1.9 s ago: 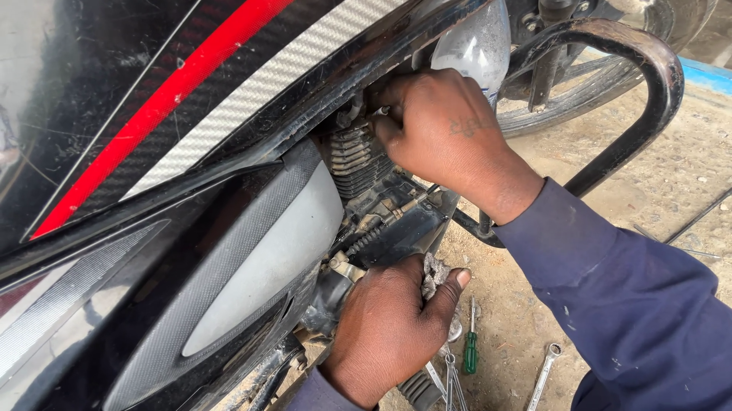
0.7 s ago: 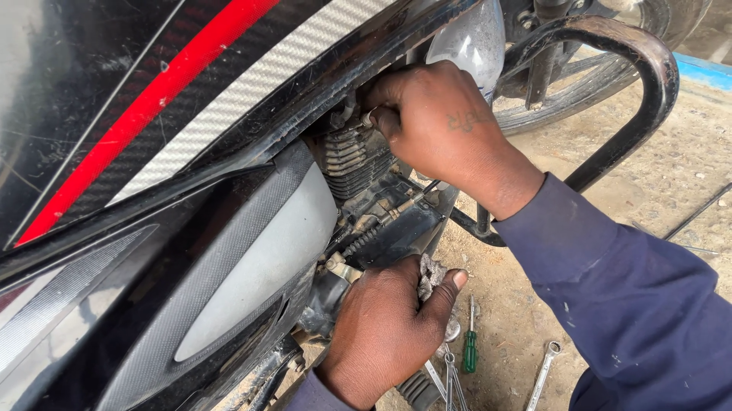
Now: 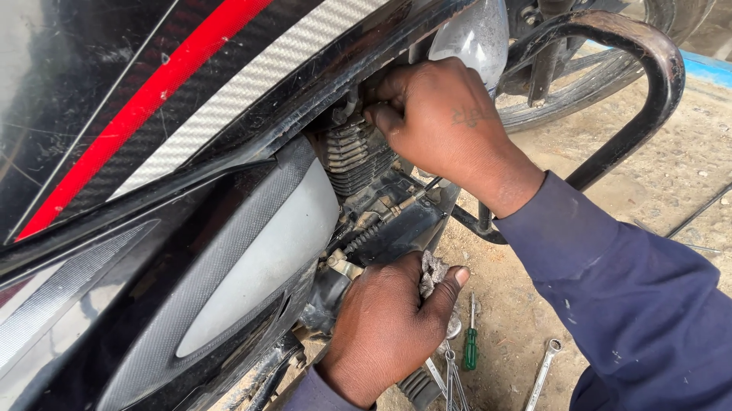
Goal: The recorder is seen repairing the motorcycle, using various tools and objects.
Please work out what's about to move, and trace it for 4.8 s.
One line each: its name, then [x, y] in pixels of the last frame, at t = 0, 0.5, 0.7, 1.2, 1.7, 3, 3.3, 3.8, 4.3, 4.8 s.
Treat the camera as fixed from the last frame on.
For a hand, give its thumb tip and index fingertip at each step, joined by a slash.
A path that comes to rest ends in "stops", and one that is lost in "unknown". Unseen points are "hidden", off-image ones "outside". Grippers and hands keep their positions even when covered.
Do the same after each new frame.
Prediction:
spark plug: [366, 115] [368, 116] [380, 114] [492, 223] [460, 280] hidden hidden hidden [530, 270] [509, 262]
dirty grey rag: [432, 274] [432, 274] [431, 274] [435, 273] [407, 276] [468, 255] [506, 277] [455, 308] [459, 297] [479, 338]
left hand: [464, 278]/[420, 303] [463, 278]/[419, 303] [463, 277]/[420, 300] [462, 257]/[460, 231] [455, 274]/[451, 233] [430, 243]/[462, 239] [464, 266]/[441, 236] [457, 266]/[460, 277] [402, 237]/[432, 236] [445, 280]/[478, 279]
right hand: [377, 109]/[371, 101] [379, 109]/[376, 103] [394, 106]/[388, 97] [548, 219]/[523, 202] [475, 293]/[468, 274] [519, 235]/[505, 231] [529, 233]/[513, 230] [498, 250]/[479, 236] [497, 292]/[494, 277] [506, 248]/[499, 233]

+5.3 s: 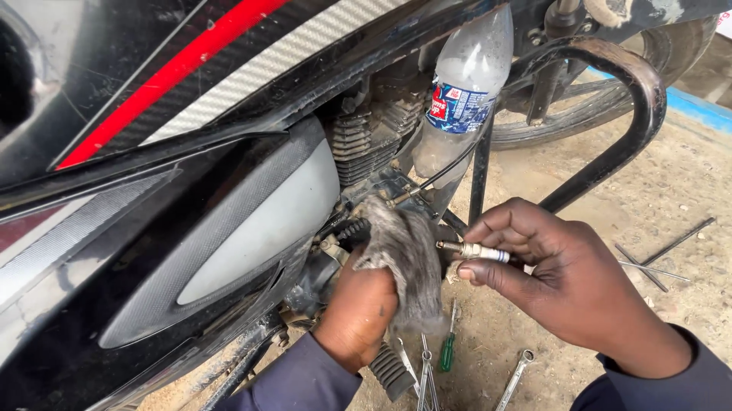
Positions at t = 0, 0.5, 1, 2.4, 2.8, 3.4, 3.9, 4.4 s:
dirty grey rag: [405, 263] [422, 269] [435, 281] [464, 306] [469, 278] [475, 296] [468, 314] [464, 278]
left hand: [401, 247]/[414, 238] [435, 268]/[445, 256] [429, 273]/[440, 256] [448, 270]/[448, 287] [457, 290]/[436, 250] [450, 286]/[444, 267] [449, 272]/[451, 279] [448, 281]/[442, 280]
right hand: [472, 272]/[471, 242] [465, 270]/[462, 243] [480, 249]/[469, 267] [473, 233]/[488, 272] [475, 227]/[457, 257] [467, 237]/[456, 238] [479, 220]/[505, 262] [467, 223]/[468, 261]

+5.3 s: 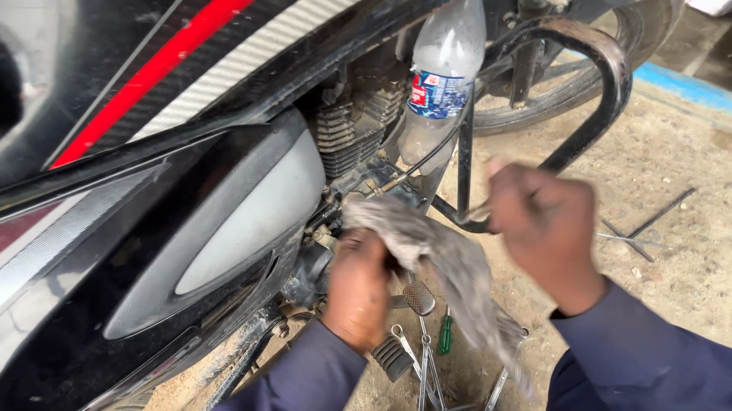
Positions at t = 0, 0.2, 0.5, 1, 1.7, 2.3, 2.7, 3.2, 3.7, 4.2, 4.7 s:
spark plug: hidden [503, 186] [469, 195] [432, 228] [431, 257] hidden hidden hidden [427, 233] [428, 232] [426, 227]
dirty grey rag: [440, 257] [378, 218] [421, 261] [401, 261] [508, 226] hidden hidden hidden [516, 204] [447, 229] [479, 206]
left hand: [380, 228]/[403, 240] [360, 220]/[377, 219] [412, 236]/[424, 228] [391, 206]/[413, 211] [375, 204]/[410, 220] unknown
right hand: [489, 173]/[490, 210] [513, 143]/[500, 203] [489, 167]/[462, 213] [454, 200]/[444, 213] [490, 191]/[482, 190] outside outside [517, 386]/[496, 357] [481, 199]/[487, 193] [434, 250]/[424, 228] [514, 177]/[472, 190]

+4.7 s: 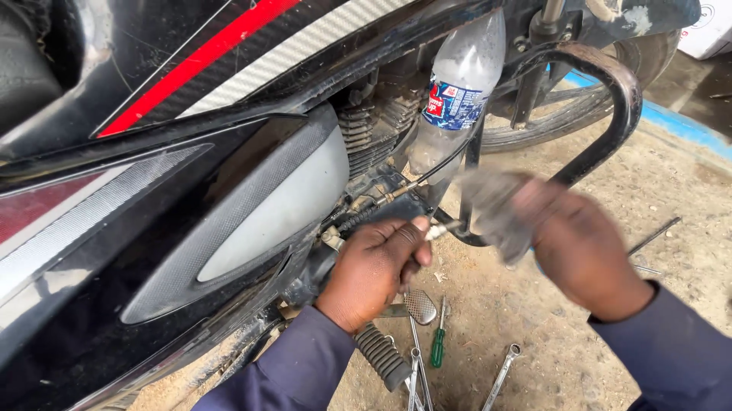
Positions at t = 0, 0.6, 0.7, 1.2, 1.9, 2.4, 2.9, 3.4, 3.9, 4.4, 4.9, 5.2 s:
spark plug: [440, 229] [451, 248] [451, 249] [460, 231] [453, 235] [463, 249] [440, 236] [460, 244] [473, 227] [527, 193] [468, 231] [461, 231]
dirty grey rag: [496, 211] [456, 229] [456, 232] [531, 231] [520, 207] [503, 308] [532, 227] [475, 266] [468, 256] [553, 210] [451, 263] [426, 283]
left hand: [423, 223]/[426, 260] [446, 253]/[445, 269] [448, 258]/[445, 266] [445, 245]/[453, 267] [433, 236]/[440, 276] [453, 262]/[447, 251] [439, 247]/[425, 239] [441, 238]/[461, 275] [507, 325]/[490, 311] [435, 248]/[445, 251] [445, 269]/[459, 276] [432, 275]/[440, 277]
right hand: [535, 184]/[489, 195] [465, 237]/[458, 233] [463, 246]/[458, 229] [545, 167]/[516, 176] [536, 195]/[524, 148] [480, 230]/[464, 235] [569, 165]/[534, 169] [490, 227]/[441, 223] [472, 241]/[450, 232] [570, 188]/[547, 179] [449, 255]/[458, 229] [397, 287]/[420, 261]

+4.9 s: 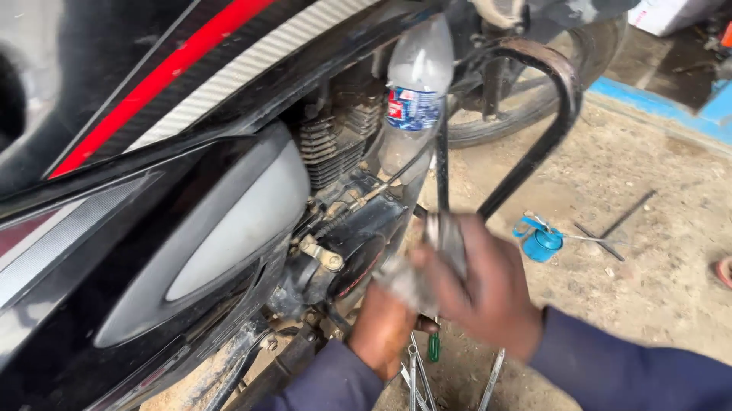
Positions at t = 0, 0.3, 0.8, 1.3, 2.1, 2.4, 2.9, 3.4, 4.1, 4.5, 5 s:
spark plug: [433, 228] [427, 229] [417, 229] [406, 230] [386, 233] [406, 228] [413, 236] [421, 245] [401, 218] [411, 242] [401, 284]
dirty grey rag: [421, 260] [395, 282] [384, 291] [405, 263] [384, 271] [420, 252] [446, 249] [452, 279] [460, 288] [453, 294] [456, 311]
left hand: [423, 267]/[438, 272] [411, 274]/[420, 275] [398, 265]/[419, 267] [410, 263]/[420, 259] [418, 288]/[426, 279] [436, 329]/[428, 324] [403, 234]/[395, 232] [412, 241]/[407, 243] [370, 213]/[385, 242] [398, 231]/[400, 260] [382, 224]/[366, 246]
right hand: [418, 253]/[425, 228] [368, 289]/[388, 262] [363, 307]/[386, 280] [386, 262]/[412, 244] [382, 254]/[407, 232] [419, 256]/[424, 232] [433, 238]/[439, 211] [432, 271]/[426, 258] [428, 234]/[407, 219] [420, 230]/[415, 252] [413, 277]/[414, 294]

